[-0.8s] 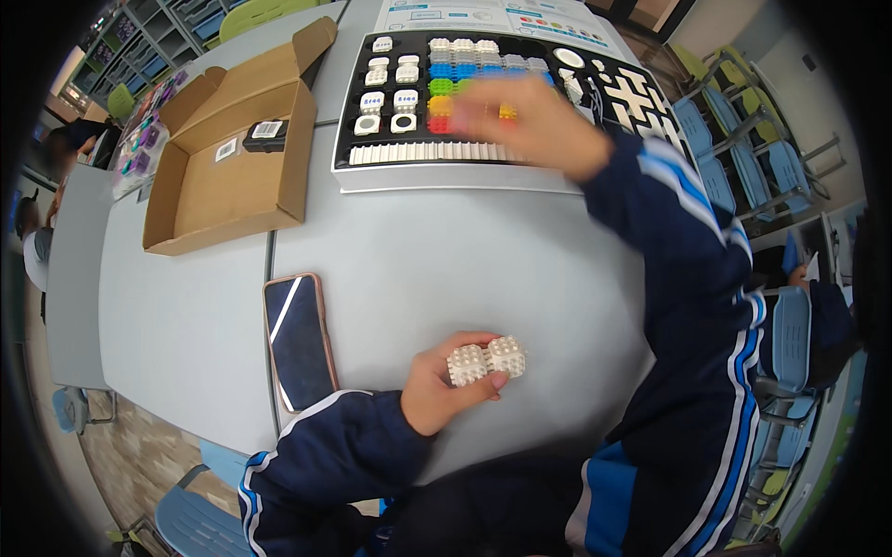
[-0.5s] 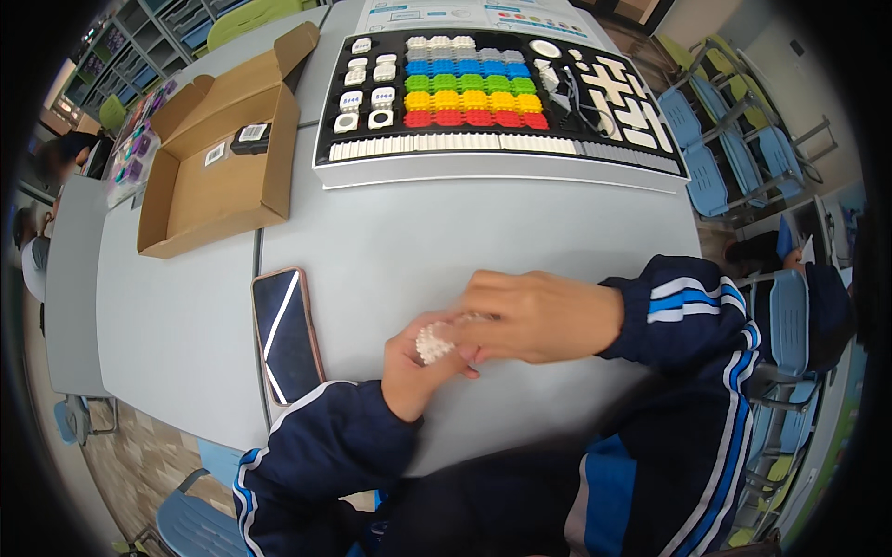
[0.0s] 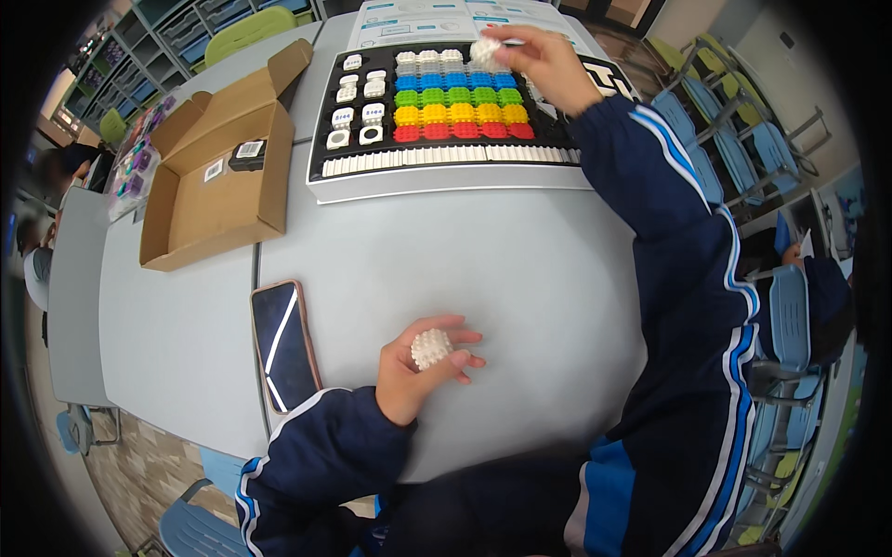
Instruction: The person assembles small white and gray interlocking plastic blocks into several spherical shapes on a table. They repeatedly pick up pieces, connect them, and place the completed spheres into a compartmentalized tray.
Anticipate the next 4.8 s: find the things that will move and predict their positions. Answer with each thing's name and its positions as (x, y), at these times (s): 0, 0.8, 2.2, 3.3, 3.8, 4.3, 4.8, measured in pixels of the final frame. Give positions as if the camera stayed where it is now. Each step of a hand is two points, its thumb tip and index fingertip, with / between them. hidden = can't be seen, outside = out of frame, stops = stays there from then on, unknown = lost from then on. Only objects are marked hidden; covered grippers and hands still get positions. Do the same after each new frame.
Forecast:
white studded block ball: (431, 348) (427, 346) (414, 206) (491, 54) stops
left hand: (460, 355)/(458, 319) (464, 369)/(463, 334) (383, 330)/(450, 303) (426, 330)/(471, 348) (436, 338)/(469, 346) (441, 343)/(469, 345) (452, 355)/(469, 342)
right hand: (488, 57)/(474, 38) (463, 54)/(464, 40) (447, 215)/(430, 190) (499, 49)/(496, 46) (498, 52)/(484, 46) stops

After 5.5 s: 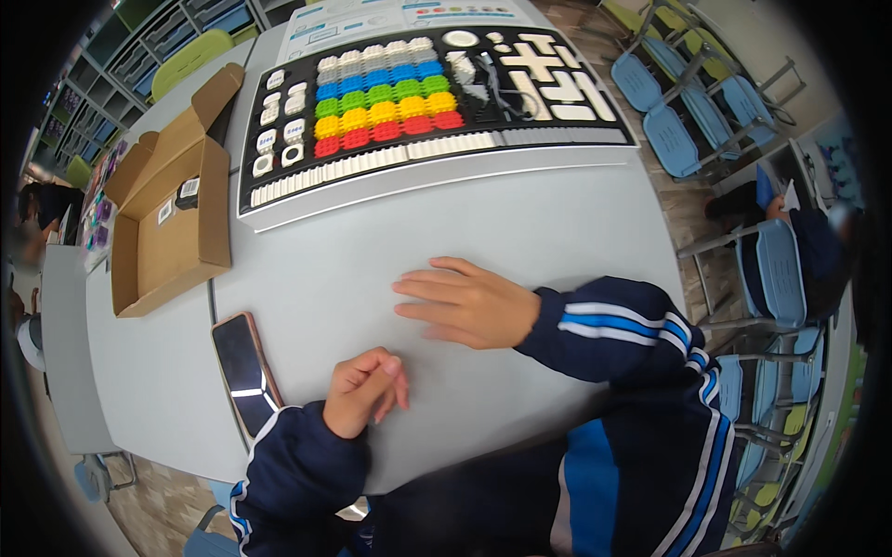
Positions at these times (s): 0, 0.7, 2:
left hand: (388, 361)/(400, 386) (385, 350)/(385, 389) (258, 362)/(249, 336)

